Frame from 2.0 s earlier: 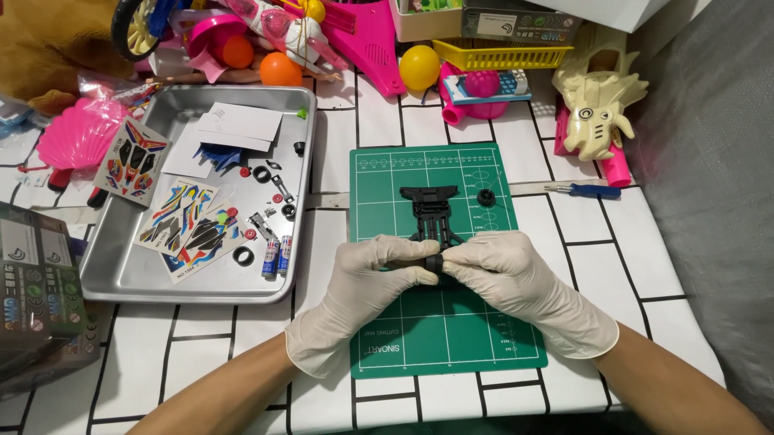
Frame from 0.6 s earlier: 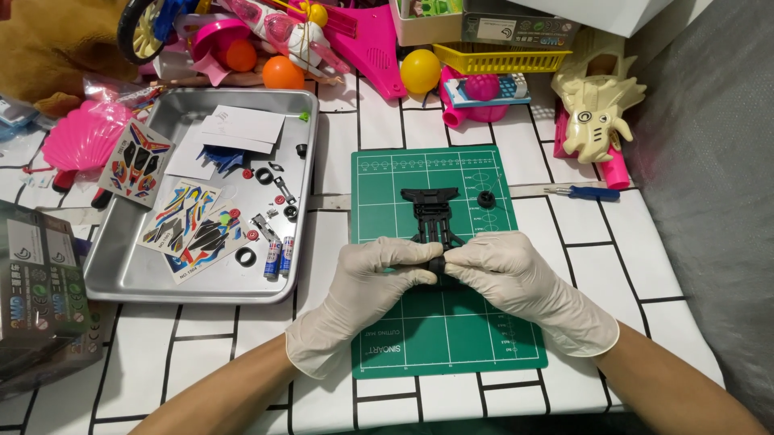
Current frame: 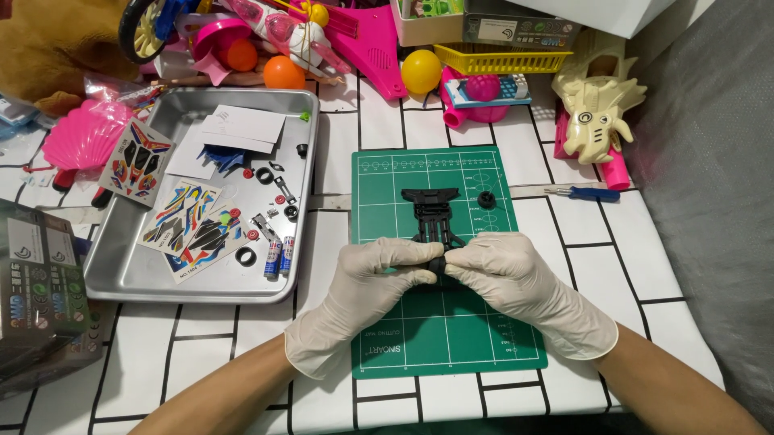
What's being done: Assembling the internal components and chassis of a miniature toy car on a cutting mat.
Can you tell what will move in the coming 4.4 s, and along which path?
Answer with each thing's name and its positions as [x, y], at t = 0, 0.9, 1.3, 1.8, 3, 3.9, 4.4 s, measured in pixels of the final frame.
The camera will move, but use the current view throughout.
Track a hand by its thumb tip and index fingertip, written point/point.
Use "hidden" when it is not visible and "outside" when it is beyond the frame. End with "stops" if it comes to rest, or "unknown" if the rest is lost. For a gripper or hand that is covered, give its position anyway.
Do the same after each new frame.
left hand: [442, 274]/[438, 245] [444, 278]/[437, 240] [441, 274]/[437, 242] [443, 274]/[436, 241] [446, 284]/[434, 256] [443, 276]/[435, 249] [430, 260]/[426, 230]
right hand: [448, 262]/[441, 265] [445, 261]/[438, 268] [446, 263]/[439, 269] [443, 262]/[438, 267] [442, 271]/[434, 273] [444, 263]/[439, 272] [448, 249]/[443, 247]

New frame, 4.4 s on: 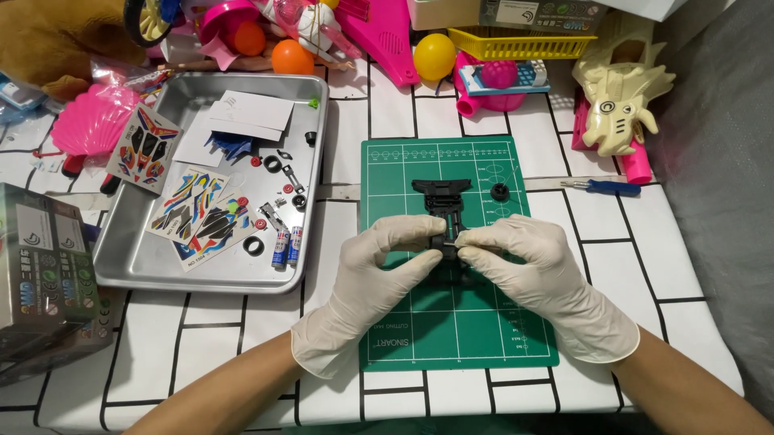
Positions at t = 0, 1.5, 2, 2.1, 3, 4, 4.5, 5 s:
black toy car chassis: [446, 224] [446, 224] [446, 224] [446, 224] [446, 224] [446, 224] [446, 224] [440, 243]
small black toy wheel: [446, 247] [511, 203] [511, 203] [511, 203] [511, 203] [511, 203] hidden hidden
tiny metal contact piece: hidden hidden hidden hidden [283, 174] [436, 226] [439, 209] [434, 205]
left hand: [442, 254]/[439, 223] [432, 242]/[439, 225] [366, 199]/[371, 209] [316, 160]/[313, 159] [275, 190]/[283, 168] [444, 230]/[437, 201] [431, 226]/[422, 183] [434, 252]/[420, 187]
right hand: [461, 243]/[457, 241] [519, 183]/[524, 185] [527, 181]/[534, 167] [552, 168]/[553, 147] [564, 163]/[562, 152] [446, 228]/[441, 221] [453, 204]/[442, 201] [451, 201]/[439, 201]

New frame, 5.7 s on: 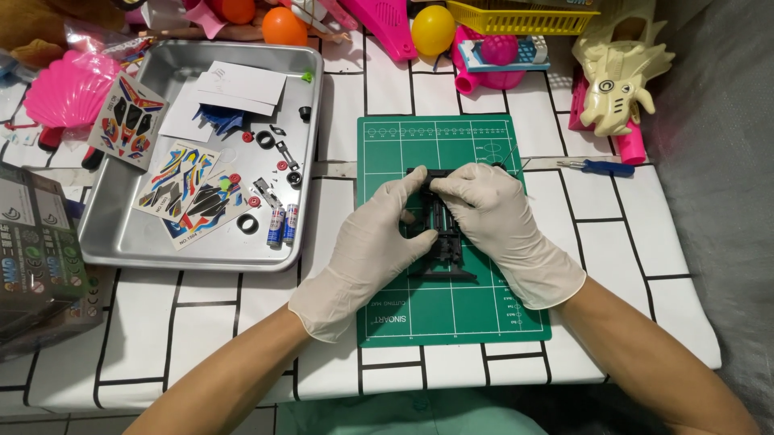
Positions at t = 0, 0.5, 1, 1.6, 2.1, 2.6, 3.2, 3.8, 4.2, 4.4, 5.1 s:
black plastic clip with metal strip: [266, 192] [266, 192] [266, 192] [266, 192] [266, 192] [264, 194] [229, 156] [228, 162] [225, 174] [227, 175] hidden
left hand: [431, 237]/[419, 167] [435, 235]/[432, 186] [438, 233]/[432, 185] [408, 206]/[416, 168] [246, 145]/[254, 130] [257, 192]/[265, 171] [216, 148]/[217, 131] [214, 159]/[207, 134] [212, 165]/[202, 139] [215, 166]/[205, 140] [245, 151]/[255, 122]
right hand: [444, 185]/[433, 186] [444, 190]/[434, 191] [445, 189]/[437, 190] [465, 183]/[448, 175] [488, 187]/[472, 179] [486, 189]/[475, 184] [485, 191]/[474, 186] stops

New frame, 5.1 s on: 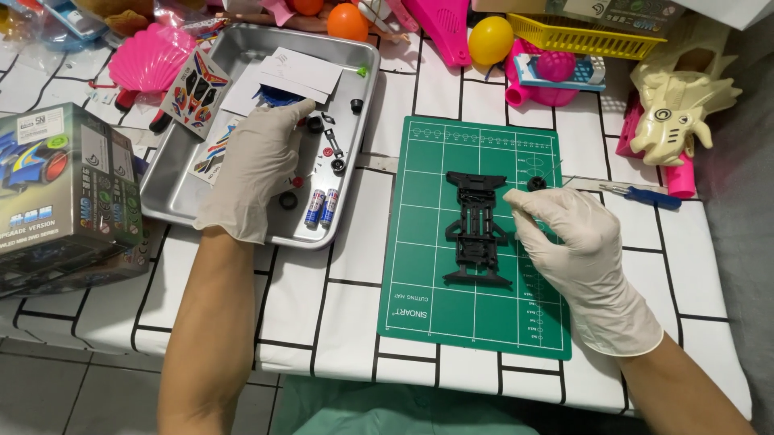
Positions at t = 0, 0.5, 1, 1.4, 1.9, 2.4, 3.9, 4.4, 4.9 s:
left hand: [295, 134]/[308, 108] [296, 140]/[303, 111] [286, 127]/[300, 111] [347, 132]/[355, 109] [471, 214]/[484, 182] [478, 221]/[493, 191] [485, 253]/[479, 157] [470, 260]/[478, 167] [454, 206]/[462, 158]
right hand: [521, 205]/[509, 197] [519, 205]/[509, 197] [524, 202]/[514, 196] [521, 203]/[510, 196] [480, 235]/[481, 209] [478, 229]/[482, 212] [502, 201]/[493, 190] [488, 206]/[479, 193] [484, 206]/[474, 197]

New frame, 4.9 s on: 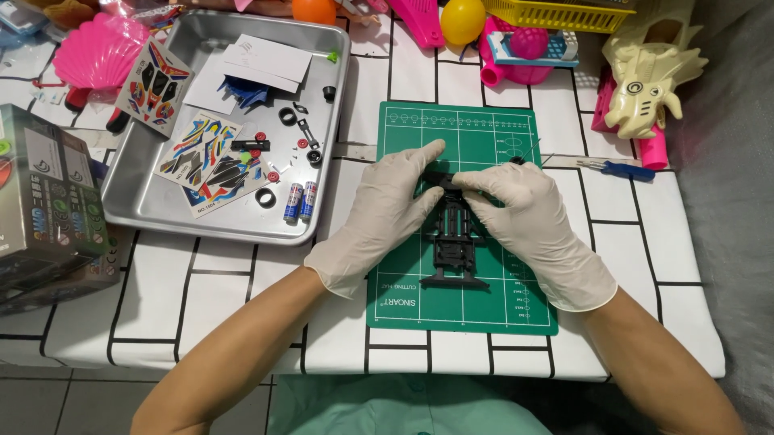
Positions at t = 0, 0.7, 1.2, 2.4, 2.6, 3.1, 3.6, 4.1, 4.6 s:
left hand: [436, 191]/[440, 142] [438, 197]/[448, 153] [439, 198]/[448, 154] [439, 194]/[447, 148] [436, 198]/[442, 153] [434, 202]/[442, 163] [434, 198]/[441, 160] [423, 168]/[432, 119] [249, 122]/[267, 97]
right hand: [466, 189]/[455, 181] [466, 188]/[451, 185] [462, 187]/[449, 184] [458, 176]/[438, 184] [465, 188]/[454, 180] [455, 201]/[447, 187] [458, 202]/[445, 181] [486, 183]/[474, 172] [509, 173]/[502, 169]

